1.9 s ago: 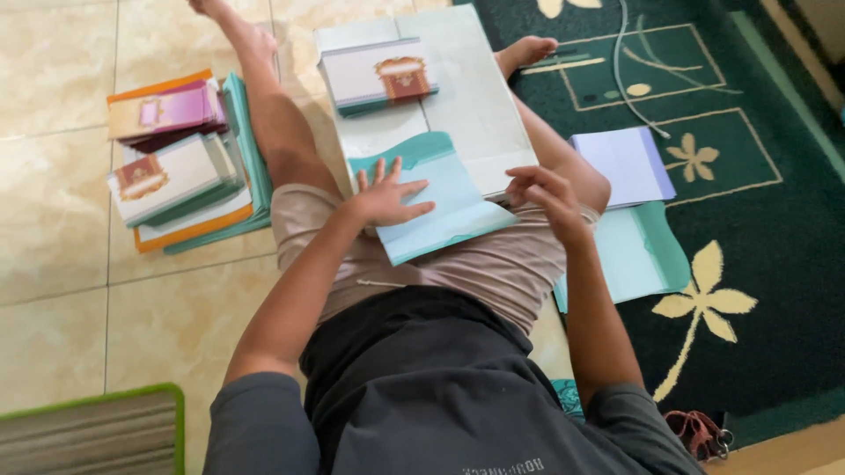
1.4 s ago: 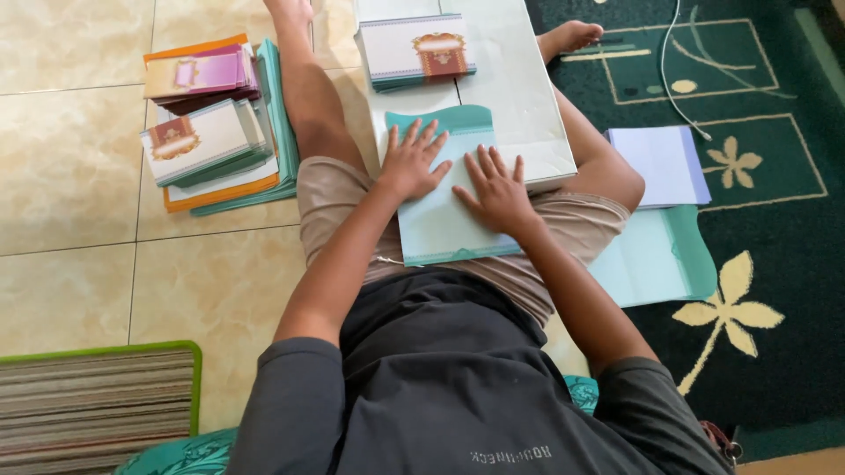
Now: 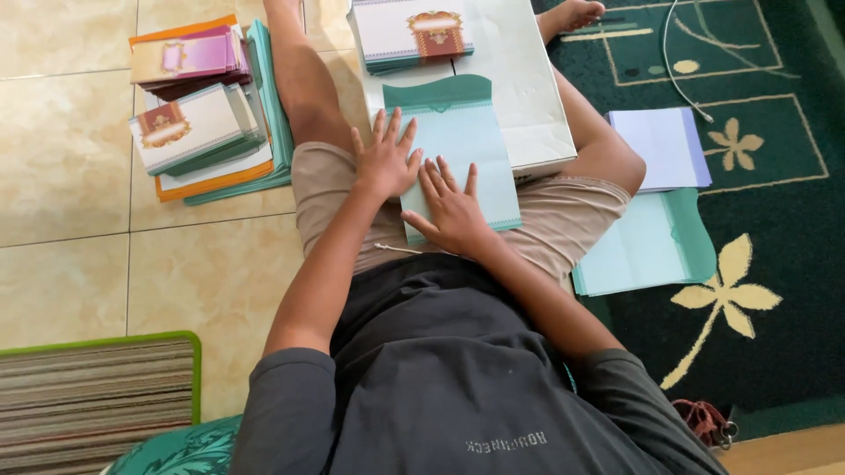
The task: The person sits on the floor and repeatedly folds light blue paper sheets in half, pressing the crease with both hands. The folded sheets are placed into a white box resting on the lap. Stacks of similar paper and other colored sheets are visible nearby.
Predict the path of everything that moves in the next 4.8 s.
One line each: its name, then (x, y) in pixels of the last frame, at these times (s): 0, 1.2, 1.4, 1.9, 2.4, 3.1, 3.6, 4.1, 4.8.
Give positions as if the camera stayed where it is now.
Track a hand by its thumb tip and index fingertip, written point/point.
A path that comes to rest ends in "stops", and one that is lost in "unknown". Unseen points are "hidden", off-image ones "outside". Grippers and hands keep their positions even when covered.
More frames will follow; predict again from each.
light blue folding card with teal flap: (452, 161) (448, 159) (444, 160) (455, 165) (456, 166) (451, 165) (478, 202) (713, 257) (660, 238)
left hand: (420, 153)/(413, 125) (440, 121)/(416, 87) (433, 127)/(418, 90) (440, 129)/(414, 97) (419, 133)/(396, 100) (419, 133)/(399, 101) (421, 132)/(403, 102) (430, 135)/(408, 106) (429, 136)/(408, 110)
right hand: (402, 214)/(419, 170) (460, 165)/(480, 138) (427, 132)/(435, 107) (457, 122)/(484, 88) (458, 123)/(484, 88) (507, 202)/(511, 195) (526, 214)/(530, 184) (666, 280)/(689, 283) (627, 268)/(659, 268)

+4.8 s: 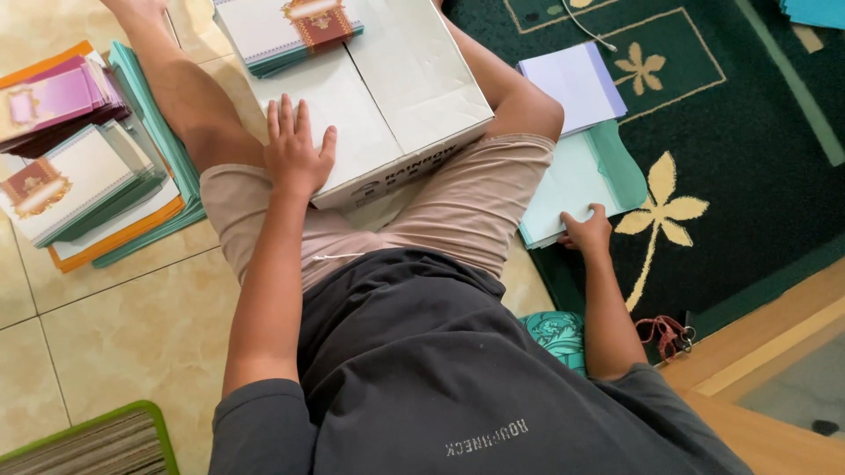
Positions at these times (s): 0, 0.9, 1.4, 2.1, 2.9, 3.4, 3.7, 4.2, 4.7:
light blue folding card with teal flap: (288, 22) (288, 22) (288, 22) (360, 66) (367, 145) (365, 151) (358, 149) (366, 181) (358, 154)
left hand: (332, 130)/(303, 106) (331, 130)/(299, 103) (298, 91)/(276, 54) (305, 63)/(316, 21) (322, 119)/(317, 93) (316, 116)/(323, 112) (304, 103)/(313, 107) (368, 156)/(340, 123) (378, 159)/(358, 126)
right hand: (558, 215)/(587, 208) (514, 226)/(536, 190) (536, 121)/(546, 104) (433, 107)/(434, 76) (409, 141)/(395, 120) (385, 146)/(379, 106) (401, 151)/(398, 150) (429, 223)/(416, 199) (373, 187)/(371, 139)

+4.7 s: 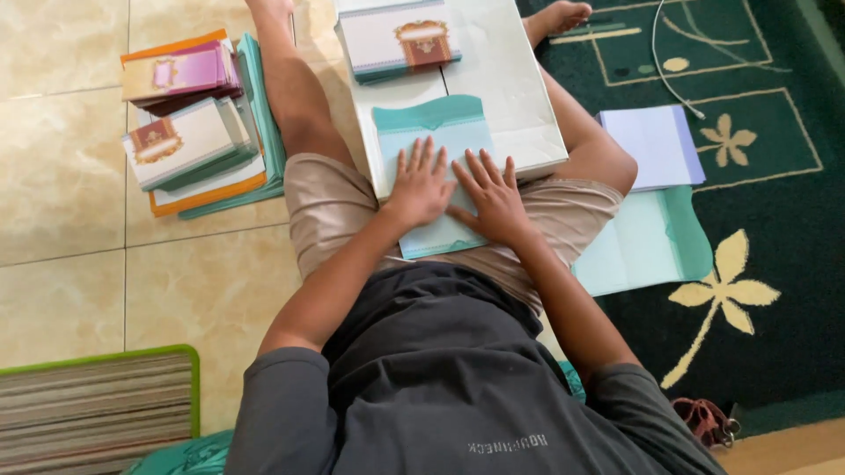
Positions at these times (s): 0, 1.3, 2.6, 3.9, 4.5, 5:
light blue folding card with teal flap: (437, 175) (449, 182) (448, 179) (452, 179) (689, 164) (666, 245)
left hand: (454, 183)/(443, 151) (425, 175)/(415, 149) (417, 141)/(398, 108) (411, 153)/(403, 123) (415, 149)/(412, 126) (417, 153)/(411, 126)
right hand: (445, 208)/(453, 164) (430, 128)/(452, 104) (471, 158)/(491, 127) (507, 179)/(525, 165) (695, 221)/(702, 200) (652, 293)/(672, 280)

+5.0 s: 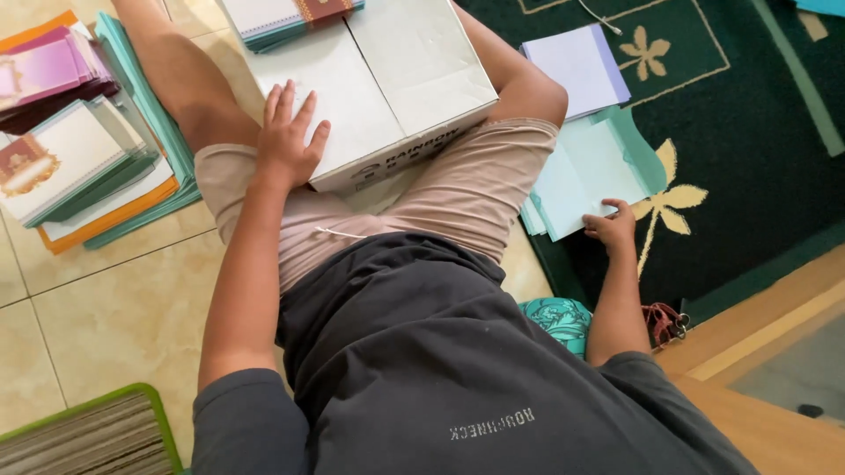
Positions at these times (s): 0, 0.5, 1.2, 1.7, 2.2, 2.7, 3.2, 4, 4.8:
light blue folding card with teal flap: (591, 172) (589, 168) (574, 185) stops
light blue folding card with teal flap: (291, 11) (291, 11) (291, 11) (340, 38) (395, 126) (371, 117) (362, 144) (364, 147) (372, 148)
left hand: (326, 124)/(312, 94) (335, 122)/(320, 90) (280, 53)/(263, 25) (268, 25)/outside (346, 102)/(351, 101) (314, 91)/(328, 84) (292, 85)/(300, 79) (358, 132)/(332, 94) (360, 121)/(325, 85)
right hand: (586, 220)/(602, 203) (587, 201)/(603, 202) (521, 79)/(474, 103) (474, 102)/(459, 98) (436, 123)/(443, 68) (428, 134)/(424, 103) (424, 209)/(409, 172) (335, 130)/(337, 92) (352, 104)/(364, 71)

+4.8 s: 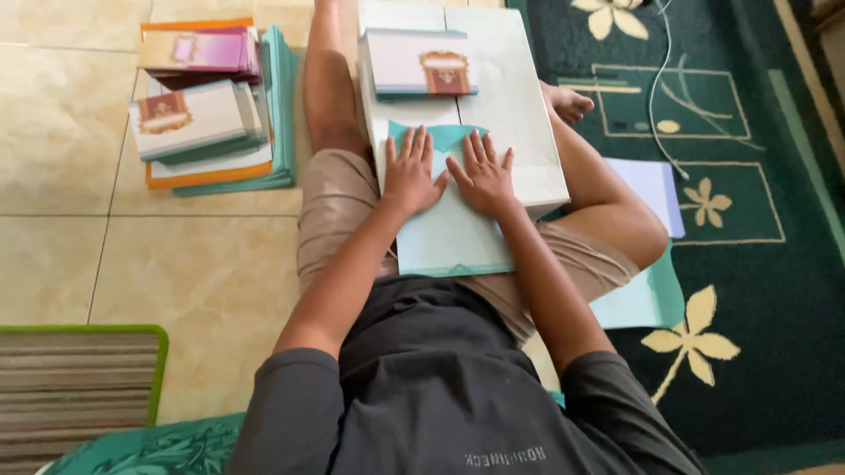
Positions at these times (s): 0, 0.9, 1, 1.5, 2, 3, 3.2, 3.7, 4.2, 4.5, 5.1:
light blue folding card with teal flap: (449, 201) (442, 196) (443, 195) (441, 193) (444, 190) (438, 187) (435, 186) (431, 181) (431, 188) (440, 188) (449, 190)
left hand: (446, 176)/(428, 138) (454, 202)/(436, 165) (448, 197)/(434, 163) (453, 185)/(443, 154) (446, 175)/(435, 141) (416, 211)/(420, 180) (421, 211)/(423, 180) (432, 162)/(421, 135) (415, 174)/(403, 133) (415, 164)/(396, 133) (425, 167)/(403, 136)
right hand: (447, 160)/(465, 138) (443, 160)/(466, 142) (443, 159)/(465, 141) (443, 160)/(464, 135) (446, 179)/(460, 152) (421, 216)/(434, 183) (465, 201)/(487, 176) (454, 211)/(486, 177) (398, 155)/(405, 129) (443, 145)/(468, 119) (473, 229)/(490, 195)

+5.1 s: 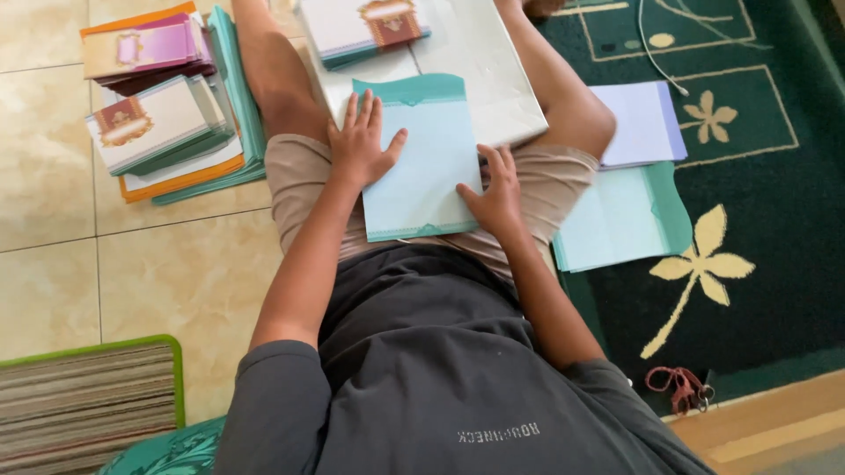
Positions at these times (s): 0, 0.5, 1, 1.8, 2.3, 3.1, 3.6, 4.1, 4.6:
light blue folding card with teal flap: (419, 158) (612, 131) (639, 218) (612, 233) stops
light blue folding card with teal flap: (364, 21) (364, 21) (364, 21) (364, 21) (364, 21) (372, 67) (393, 125) (413, 130) (433, 138)
left hand: (401, 133)/(373, 103) (399, 122)/(380, 98) (405, 129)/(382, 98) (410, 142)/(378, 101) (403, 165)/(383, 119) (399, 142)/(376, 99) (399, 140)/(389, 122) (301, 120)/(341, 78) (337, 125)/(345, 111)
right hand: (460, 191)/(473, 152) (625, 194)/(646, 163) (607, 247)/(635, 258) (588, 186)/(620, 175) (399, 81)/(397, 38) (430, 85)/(430, 85) (424, 142)/(442, 94) (466, 109)/(461, 100) (466, 100)/(479, 57)

